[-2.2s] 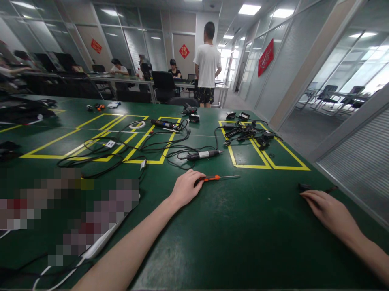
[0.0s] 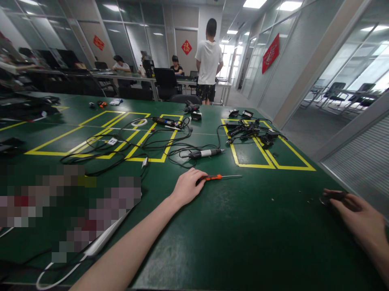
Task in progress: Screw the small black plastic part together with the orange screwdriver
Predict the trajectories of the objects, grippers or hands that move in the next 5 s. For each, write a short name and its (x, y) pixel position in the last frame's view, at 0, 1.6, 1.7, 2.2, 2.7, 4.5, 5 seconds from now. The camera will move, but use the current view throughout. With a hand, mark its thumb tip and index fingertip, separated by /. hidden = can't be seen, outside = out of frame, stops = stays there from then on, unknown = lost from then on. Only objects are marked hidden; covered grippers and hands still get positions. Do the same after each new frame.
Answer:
right hand: (329, 197)/(333, 193) (329, 200)/(334, 189) (310, 199)/(308, 193) (302, 196)/(299, 193) (298, 192)/(297, 192) (339, 200)/(336, 196) (335, 197)/(333, 196)

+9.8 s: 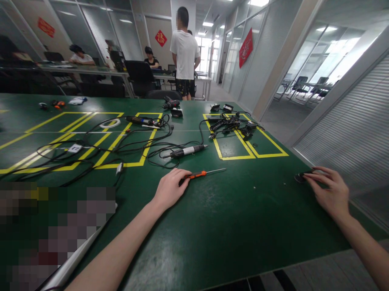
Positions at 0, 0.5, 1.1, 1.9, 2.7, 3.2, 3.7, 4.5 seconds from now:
right hand: (306, 177)/(304, 176) (305, 179)/(306, 178) (304, 180)/(305, 178) (303, 178)/(316, 170) (302, 176)/(310, 172) (300, 178)/(304, 173) unknown

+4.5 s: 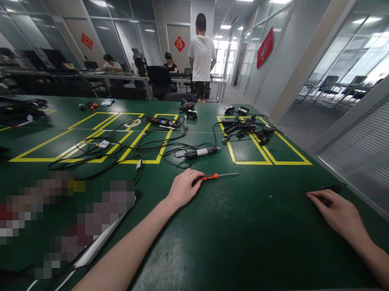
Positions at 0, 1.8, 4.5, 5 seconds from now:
right hand: (309, 198)/(308, 195) (348, 190)/(346, 187) (326, 189)/(339, 184) (327, 191)/(331, 185)

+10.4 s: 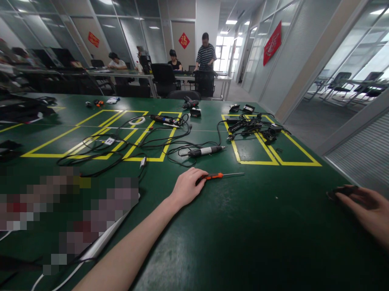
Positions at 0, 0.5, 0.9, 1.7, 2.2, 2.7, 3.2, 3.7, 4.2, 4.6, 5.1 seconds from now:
orange screwdriver: (217, 175) (217, 175) (217, 176) (224, 172) (261, 155) (240, 170) (238, 172) (240, 172) (232, 171) stops
small black plastic part: (339, 193) (291, 200) (243, 208) (220, 192) (217, 193) (217, 193) (216, 193) stops
left hand: (205, 180)/(209, 177) (205, 179)/(209, 177) (205, 181)/(209, 177) (213, 176)/(214, 173) (222, 200)/(229, 189) (223, 204)/(227, 194) (222, 205)/(225, 194) (223, 205)/(222, 195) (218, 204)/(220, 194) stops

